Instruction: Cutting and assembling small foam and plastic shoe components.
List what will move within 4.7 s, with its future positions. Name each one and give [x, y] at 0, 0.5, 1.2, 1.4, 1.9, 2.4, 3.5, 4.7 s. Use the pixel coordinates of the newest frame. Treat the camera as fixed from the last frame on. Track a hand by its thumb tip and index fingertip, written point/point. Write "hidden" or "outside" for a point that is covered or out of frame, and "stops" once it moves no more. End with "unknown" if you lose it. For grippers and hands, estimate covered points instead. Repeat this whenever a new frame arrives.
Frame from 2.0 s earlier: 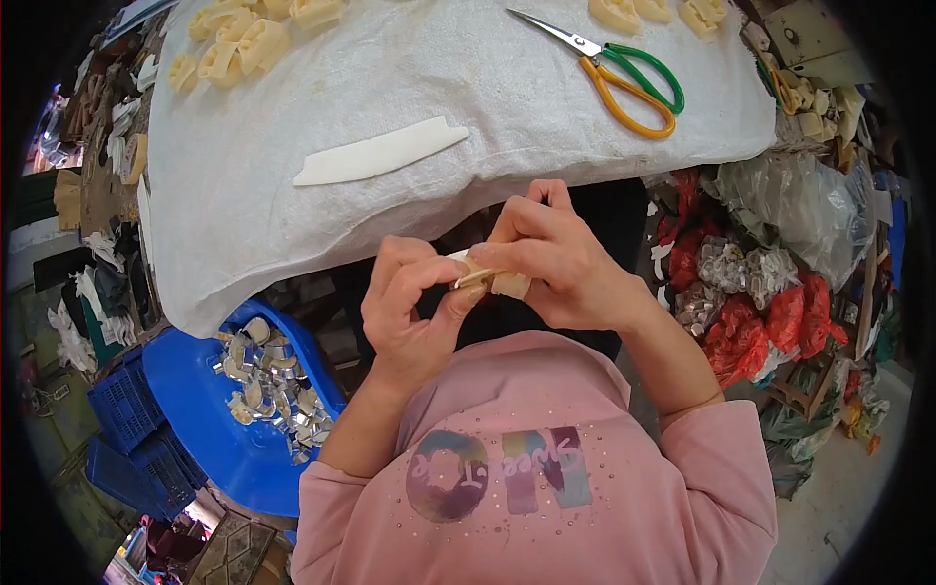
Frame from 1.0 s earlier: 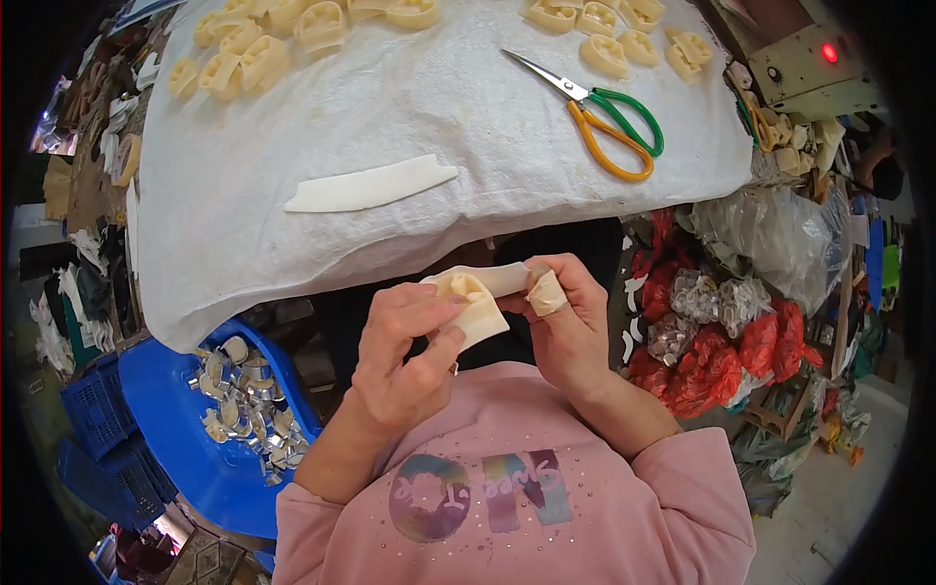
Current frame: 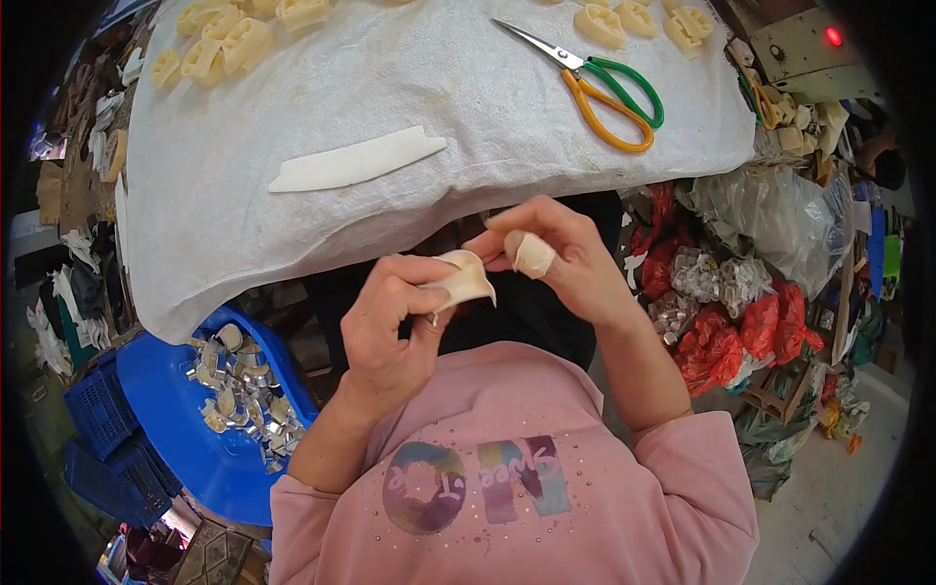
cream plastic heel block: [459, 279] [462, 278] [463, 272] [471, 275] [465, 271] [491, 251] [467, 295] [453, 281]
silver-faced heel wrap strip: [458, 256] [452, 255] [466, 238] [476, 239] [488, 251] [455, 250] [458, 257] [434, 240]
left hand: [457, 297]/[442, 298] [450, 299]/[449, 300] [459, 268]/[436, 268] [467, 268]/[444, 266] [451, 259]/[442, 254] [486, 323]/[474, 280] [461, 263]/[459, 199] [429, 255]/[431, 209]
right hand: [499, 249]/[485, 224] [469, 283]/[444, 227] [481, 255]/[473, 233] [484, 254]/[480, 238] [536, 202]/[510, 176] [496, 285]/[490, 167] [486, 276]/[470, 225] [471, 289]/[455, 230]

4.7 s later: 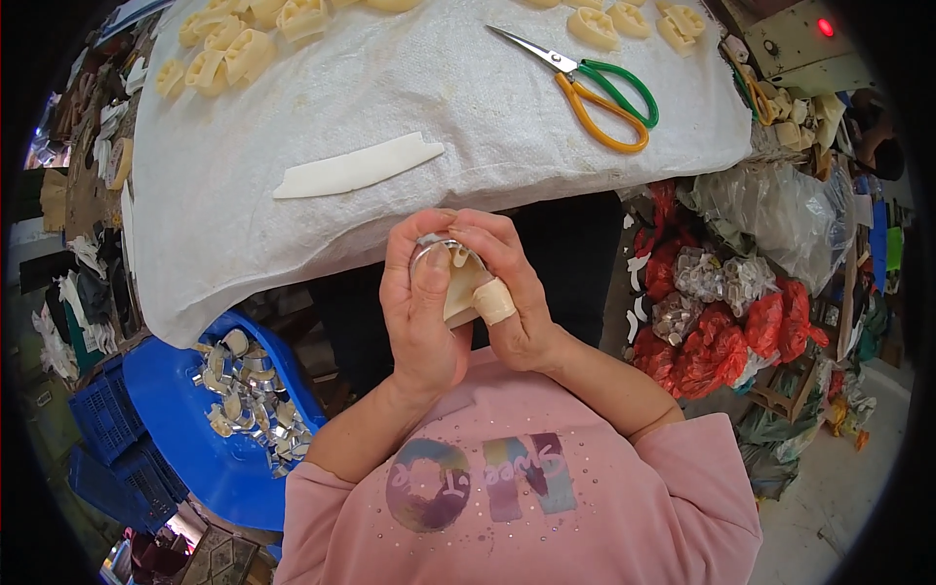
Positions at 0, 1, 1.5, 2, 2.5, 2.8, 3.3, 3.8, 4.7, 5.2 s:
cream plastic heel block: [455, 282] [442, 262] [461, 274] [467, 272] [464, 253] [450, 248] [434, 240] [469, 255] [445, 234] [427, 224]
silver-faced heel wrap strip: [436, 243] [441, 248] [462, 240] [471, 231] [472, 209] [452, 211] [455, 200] [442, 243] [428, 256] [416, 258]
scissors with green and orange handles: [572, 69] [572, 69] [572, 69] [572, 69] [572, 69] [572, 69] [572, 69] [572, 69] [574, 70] [593, 212]
left hand: [431, 257]/[433, 213] [485, 322]/[405, 207] [469, 295]/[459, 223] [478, 279]/[458, 221] [475, 256]/[444, 205] [466, 260]/[455, 220] [477, 266]/[386, 184] [426, 252]/[462, 184] [420, 254]/[424, 178] [457, 262]/[413, 183]
right hand: [473, 290]/[456, 233] [453, 270]/[454, 240] [478, 223]/[468, 234] [495, 223]/[466, 230] [502, 224]/[467, 209] [469, 250]/[465, 194] [507, 225]/[481, 182] [484, 222]/[457, 204] [635, 130]/[615, 83] [577, 294]/[581, 202]

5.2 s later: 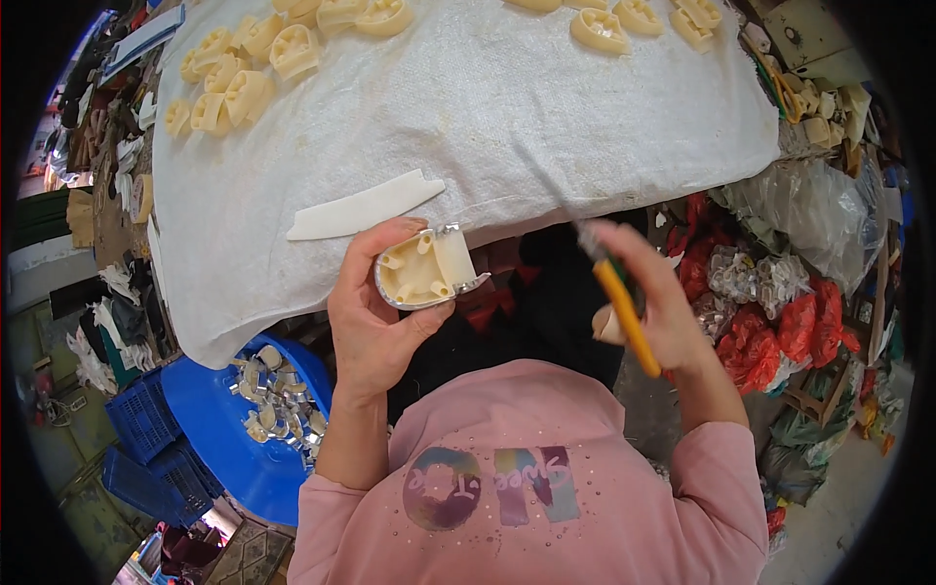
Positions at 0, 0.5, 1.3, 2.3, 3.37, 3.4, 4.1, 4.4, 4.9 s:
cream plastic heel block: [426, 269] [433, 270] [435, 268] [443, 281] [523, 172] [529, 171] [509, 173] stops
silver-faced heel wrap strip: [417, 304] [420, 303] [422, 302] [429, 311] [515, 199] [524, 198] [500, 198] [503, 196] [507, 195]
scissors with green and orange handles: [595, 249] [556, 322] [556, 320] [596, 313] [724, 197] [732, 191] [681, 151] [676, 154] [684, 108]
left hand: [457, 305]/[410, 228] [458, 302]/[414, 238] [458, 298]/[416, 234] [457, 324]/[446, 241] [507, 214]/[512, 145] [510, 207]/[521, 139] [490, 206]/[520, 139] stops
right hand: [582, 328]/[587, 232] [559, 377]/[540, 312] [558, 373]/[537, 322] [636, 339]/[602, 287] [700, 245]/[678, 163] [716, 235]/[685, 147] [661, 167]/[647, 116] [655, 170]/[641, 112] [648, 118]/[647, 76]

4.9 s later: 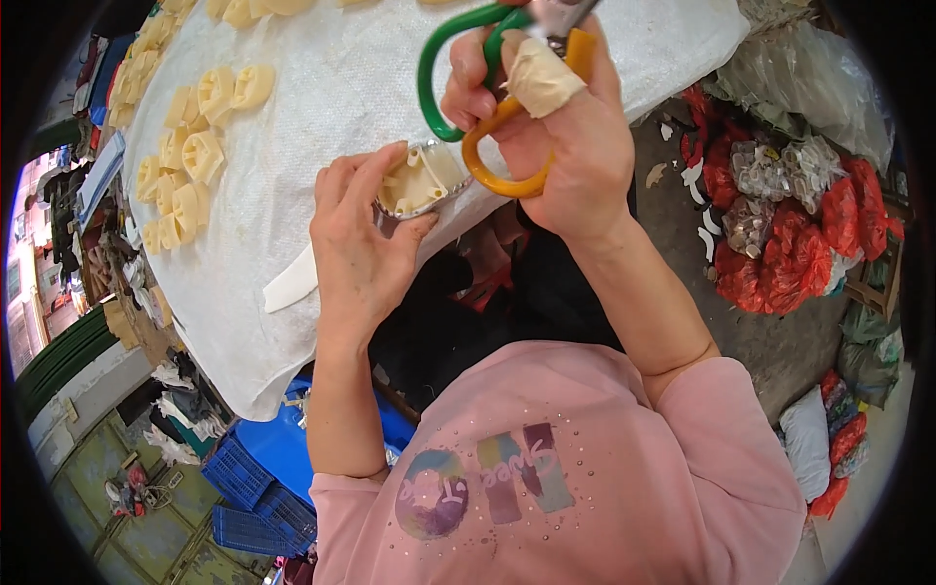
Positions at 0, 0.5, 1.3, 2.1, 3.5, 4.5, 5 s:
cream plastic heel block: [420, 178] [420, 178] [423, 176] [422, 174] [299, 386] [286, 347] [286, 347]
silver-faced heel wrap strip: [421, 209] [424, 208] [428, 205] [426, 201] [316, 402] [303, 358] [302, 358]
scissors with green and orange handles: [544, 26] [476, 31] [567, 27] [492, 99] [435, 54] [214, 328] [196, 330]
left hand: [416, 220]/[401, 146] [419, 220]/[402, 150] [425, 216]/[404, 150] [427, 213]/[406, 146] [321, 392]/[282, 388] [309, 349]/[266, 351] [308, 349]/[265, 351]
right hand: [495, 69]/[473, 17] [464, 57]/[427, 8] [527, 90]/[480, 7] [491, 133]/[455, 68] [413, 117]/[395, 53] [215, 362]/[201, 324] unknown

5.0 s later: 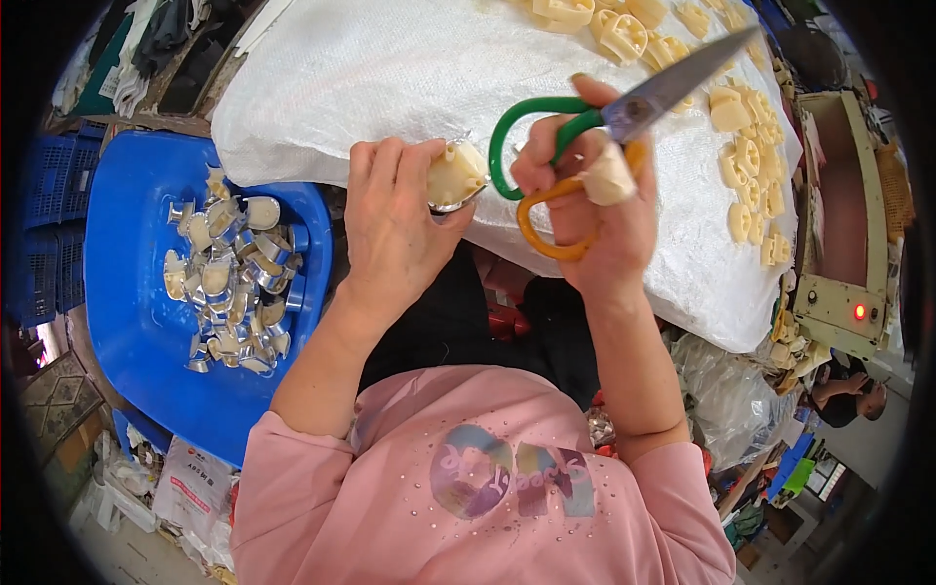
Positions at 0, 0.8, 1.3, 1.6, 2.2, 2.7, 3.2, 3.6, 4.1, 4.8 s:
cream plastic heel block: [455, 174] [455, 178] [446, 176] [308, 194] hidden hidden hidden hidden hidden hidden
silver-faced heel wrap strip: [453, 205] [455, 209] [449, 205] [323, 213] hidden hidden hidden hidden hidden hidden
scissors with green and orange handles: [614, 98] [628, 54] [682, 131] [714, 223] [716, 234] stops
curved white foam strip: [579, 189] [579, 189] [579, 189] [579, 189] [579, 189] [579, 189] [579, 189] [579, 189] [579, 189] [617, 215]
left hand: [450, 203]/[444, 146] [455, 209]/[443, 152] [445, 204]/[432, 150] [330, 213]/[278, 178] [390, 234]/[375, 190] [509, 255]/[519, 238] [524, 242]/[546, 231] [548, 248]/[590, 223] [527, 255]/[576, 218] [610, 209]/[614, 196]

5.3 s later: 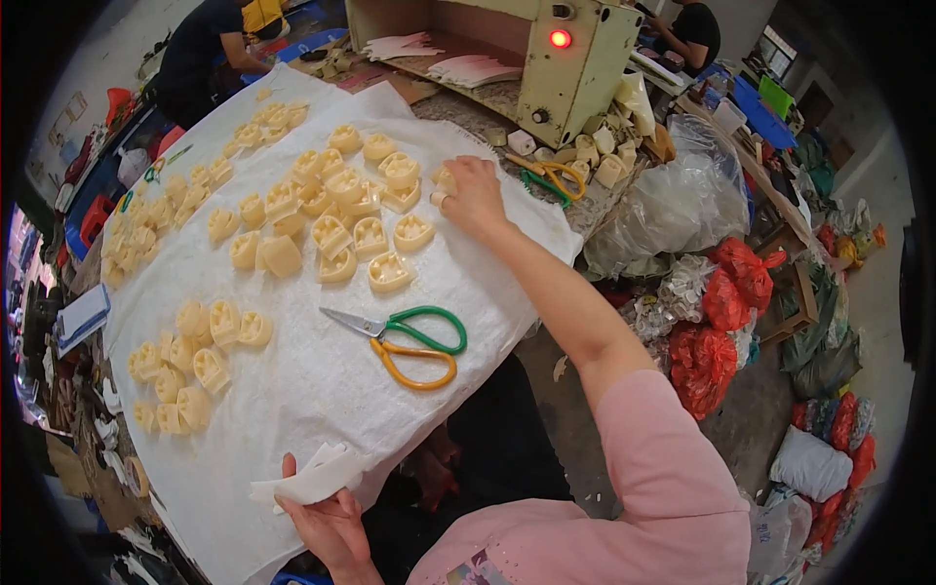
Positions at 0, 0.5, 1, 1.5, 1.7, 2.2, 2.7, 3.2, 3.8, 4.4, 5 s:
curved white foam strip: [312, 481] [332, 485] [335, 491] [345, 496] [341, 500] [300, 512] [299, 529] [300, 529] [297, 531] [300, 528] [302, 540]
cream plastic heel block: [446, 177] [443, 174] [450, 172] [446, 172] [449, 170] [384, 185] [269, 373] [269, 376] [291, 335] [326, 320] [346, 540]
pair of cream plastic heel blocks: [440, 196] hidden hidden hidden hidden [386, 198] [272, 386] [270, 386] [284, 367] stops
left hand: [276, 493]/[285, 456] [298, 494]/[305, 458] [310, 500]/[315, 467] [319, 499]/[332, 475] [312, 505]/[328, 481] [272, 519]/[280, 492] [274, 536]/[282, 508] [277, 535]/[284, 510] [278, 540]/[284, 514] [285, 535]/[289, 504] [315, 530]/[320, 492]
right hand: [450, 195]/[450, 166] [441, 203]/[444, 178] [436, 199]/[438, 156] [443, 170]/[443, 140] [448, 165]/[455, 131] [389, 194]/[389, 151] [293, 376]/[262, 369] [302, 382]/[260, 365] [310, 345]/[276, 327] [335, 323]/[319, 288] [372, 523]/[343, 531]

